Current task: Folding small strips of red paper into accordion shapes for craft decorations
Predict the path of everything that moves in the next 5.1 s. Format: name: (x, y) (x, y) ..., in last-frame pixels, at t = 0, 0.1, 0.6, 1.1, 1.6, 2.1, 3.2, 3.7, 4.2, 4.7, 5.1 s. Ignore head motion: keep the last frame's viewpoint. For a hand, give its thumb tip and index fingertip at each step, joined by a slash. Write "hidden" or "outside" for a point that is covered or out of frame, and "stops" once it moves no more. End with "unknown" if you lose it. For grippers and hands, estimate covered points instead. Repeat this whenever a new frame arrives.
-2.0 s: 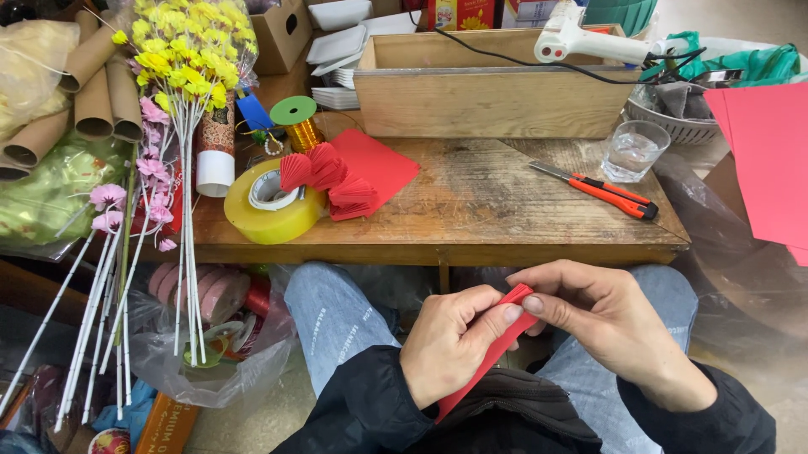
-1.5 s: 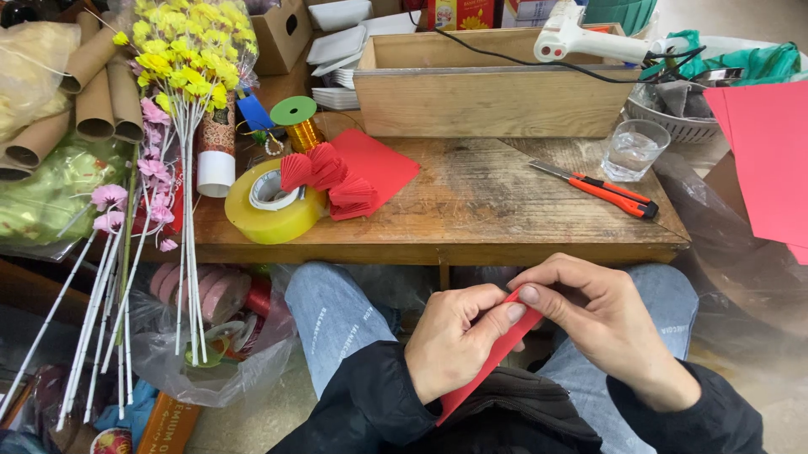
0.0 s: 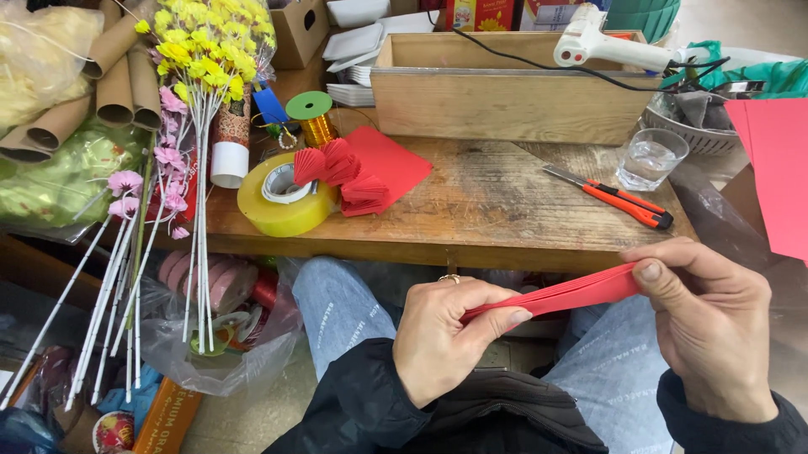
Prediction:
red accordion-folded paper strip: (553, 299) (556, 298) (569, 294) (544, 306) (532, 340) (530, 343) (540, 311) (519, 271) (518, 290) (519, 301) (520, 304)
left hand: (525, 312)/(523, 308) (524, 311)/(523, 305) (508, 307)/(507, 304) (540, 306)/(534, 315) (550, 307)/(559, 314) (552, 305)/(549, 317) (530, 308)/(531, 299) (504, 284)/(493, 268) (506, 303)/(501, 293) (492, 306)/(490, 292) (455, 328)/(464, 293)
right hand: (641, 265)/(637, 253) (649, 263)/(647, 251) (664, 261)/(659, 247) (585, 286)/(581, 274) (562, 297)/(564, 298) (567, 274)/(558, 282) (559, 239)/(550, 237) (544, 295)/(546, 294) (538, 304)/(544, 298) (566, 306)/(556, 293) (585, 306)/(569, 303)

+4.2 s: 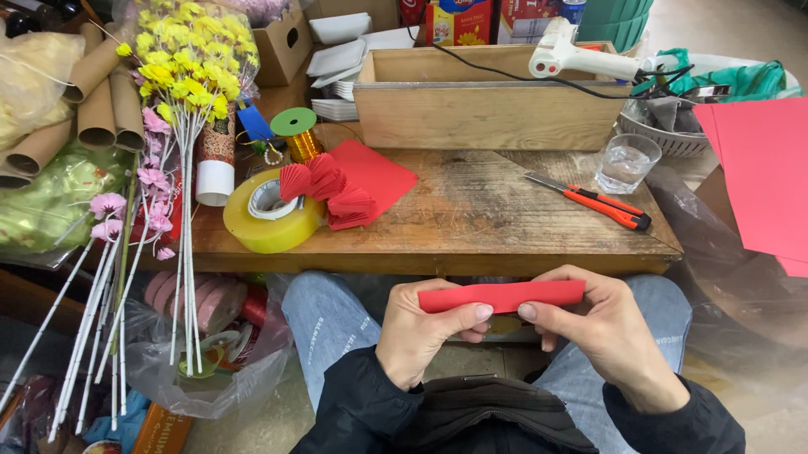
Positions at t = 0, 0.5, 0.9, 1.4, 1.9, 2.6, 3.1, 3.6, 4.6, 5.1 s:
red accordion-folded paper strip: (501, 296) (502, 306) (502, 309) (487, 358) (492, 341) (485, 359) (481, 367) (484, 363) (521, 317) (524, 313)
left hand: (490, 309)/(485, 300) (476, 313)/(474, 299) (440, 337)/(448, 301) (499, 355)/(501, 365) (504, 342)/(494, 360) (513, 332)/(506, 355) (515, 323)/(509, 349) (517, 322)/(516, 347) (494, 333)/(504, 317) (501, 327)/(508, 319)
right hand: (522, 309)/(528, 303) (548, 310)/(538, 297) (564, 308)/(549, 307) (545, 339)/(516, 311) (530, 324)/(520, 299) (519, 317)/(515, 315) (516, 308)/(508, 316) (527, 296)/(525, 307) (589, 273)/(580, 275) (593, 274)/(584, 276)

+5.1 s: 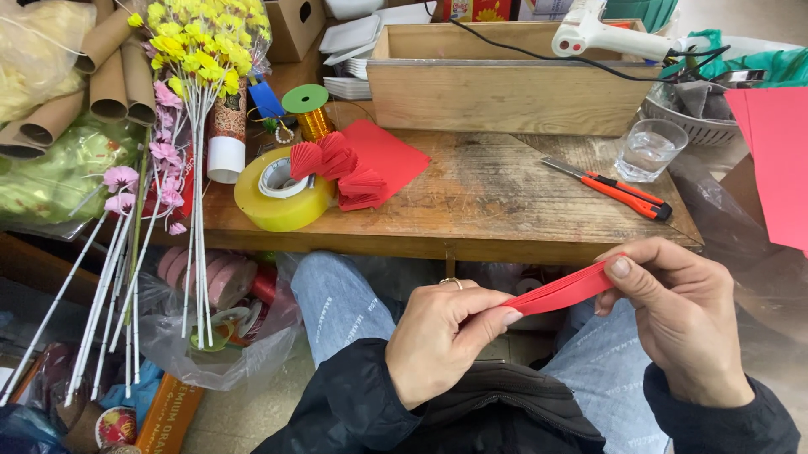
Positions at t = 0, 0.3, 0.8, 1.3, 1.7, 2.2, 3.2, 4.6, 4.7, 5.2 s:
red accordion-folded paper strip: (540, 300) (540, 293) (549, 283) (545, 282) (530, 289) (535, 294) (552, 266) (537, 288) (528, 285) (486, 268)
left hand: (517, 314)/(524, 306) (506, 312)/(512, 286) (495, 303)/(501, 275) (488, 307)/(490, 280) (519, 298)/(521, 293) (526, 298)/(535, 291) (531, 316)/(533, 309) (538, 309)/(536, 313) (527, 300)/(528, 304) (495, 278)/(485, 276)
right hand: (615, 263)/(605, 264) (622, 255)/(614, 257) (637, 244)/(629, 246) (631, 246)/(623, 247) (572, 265)/(563, 253) (541, 284)/(543, 293) (550, 268)/(547, 271) (544, 269)/(540, 292) (544, 271)/(526, 278) (528, 298)/(521, 289)

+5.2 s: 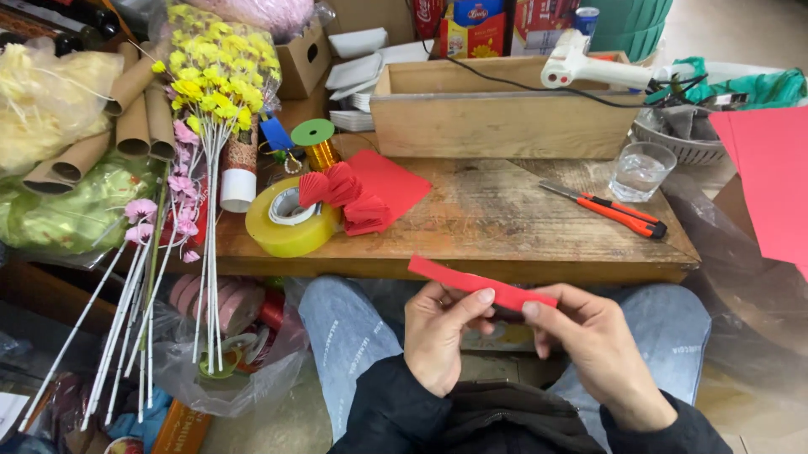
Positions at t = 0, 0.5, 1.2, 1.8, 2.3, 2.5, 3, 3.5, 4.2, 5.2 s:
red accordion-folded paper strip: (482, 286) (520, 303) (510, 324) (507, 329) (500, 288) (486, 266) (497, 257) (501, 214) (483, 227) (483, 232)
left hand: (491, 295)/(481, 294) (493, 316)/(477, 300) (507, 336)/(504, 334) (504, 342)/(498, 327) (506, 296)/(504, 294) (492, 254)/(491, 257) (478, 259)/(478, 257) (477, 212)/(488, 202) (470, 232)/(477, 232) (476, 234)/(473, 237)
right hand: (523, 314)/(517, 306) (547, 307)/(548, 305) (527, 331)/(519, 321) (527, 336)/(522, 326) (518, 293)/(511, 280) (498, 284)/(495, 274) (524, 254)/(532, 256) (520, 219)/(520, 219) (492, 234)/(491, 230) (489, 238)/(490, 233)

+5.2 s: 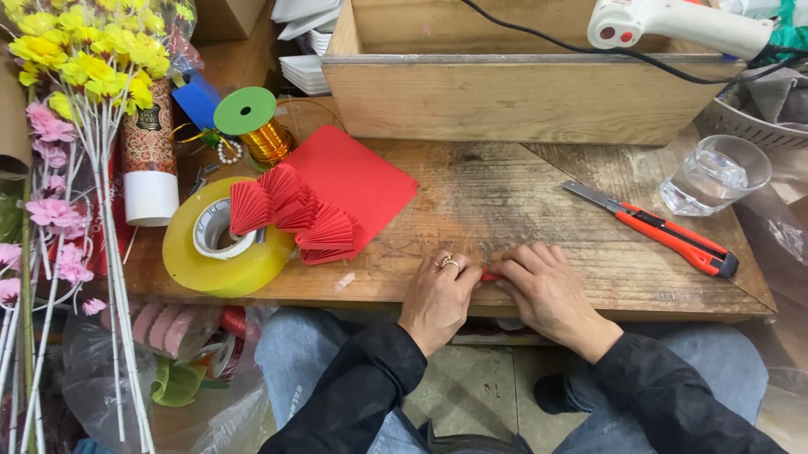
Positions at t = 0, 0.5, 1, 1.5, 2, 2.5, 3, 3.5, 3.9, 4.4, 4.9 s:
red accordion-folded paper strip: (487, 275) (486, 279) (488, 293) (487, 290) (487, 287) (489, 296) (481, 320) (515, 403) (514, 422) (523, 428) outside
left hand: (479, 281)/(473, 282) (469, 282)/(460, 277) (474, 299)/(481, 295) (467, 293)/(462, 288) (464, 286)/(453, 280) (458, 292)/(454, 288) (491, 341)/(484, 322) (531, 404)/(526, 401) (528, 412)/(525, 417) outside/(538, 446) (509, 420)/(507, 412)
right hand: (496, 284)/(497, 275) (509, 281)/(516, 275) (498, 301)/(495, 295) (511, 289)/(514, 282) (516, 290)/(521, 283) (520, 316)/(518, 300) (525, 365)/(516, 345) (536, 440)/(517, 442) outside outside outside

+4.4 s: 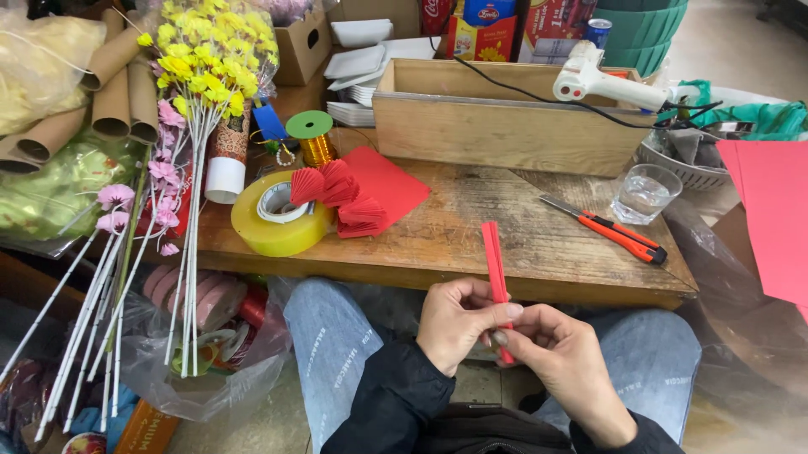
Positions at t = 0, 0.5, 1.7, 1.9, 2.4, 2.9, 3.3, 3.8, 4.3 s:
red accordion-folded paper strip: (499, 293) (495, 319) (499, 313) (498, 311) (491, 347) (480, 333) (458, 316) (468, 324) (467, 333)
left hand: (520, 309)/(508, 302) (490, 270)/(489, 273) (515, 316)/(504, 318) (509, 306)/(499, 310) (487, 285)/(482, 287) (471, 273)/(465, 279) (416, 259)/(416, 264) (469, 320)/(468, 311) (468, 336)/(469, 323)
right hand: (500, 335)/(499, 326) (501, 364)/(502, 356) (509, 385)/(508, 365) (513, 393)/(506, 352) (517, 380)/(491, 354) (488, 382)/(493, 394) (484, 370)/(490, 373) (511, 349)/(512, 343) (500, 376)/(500, 355)

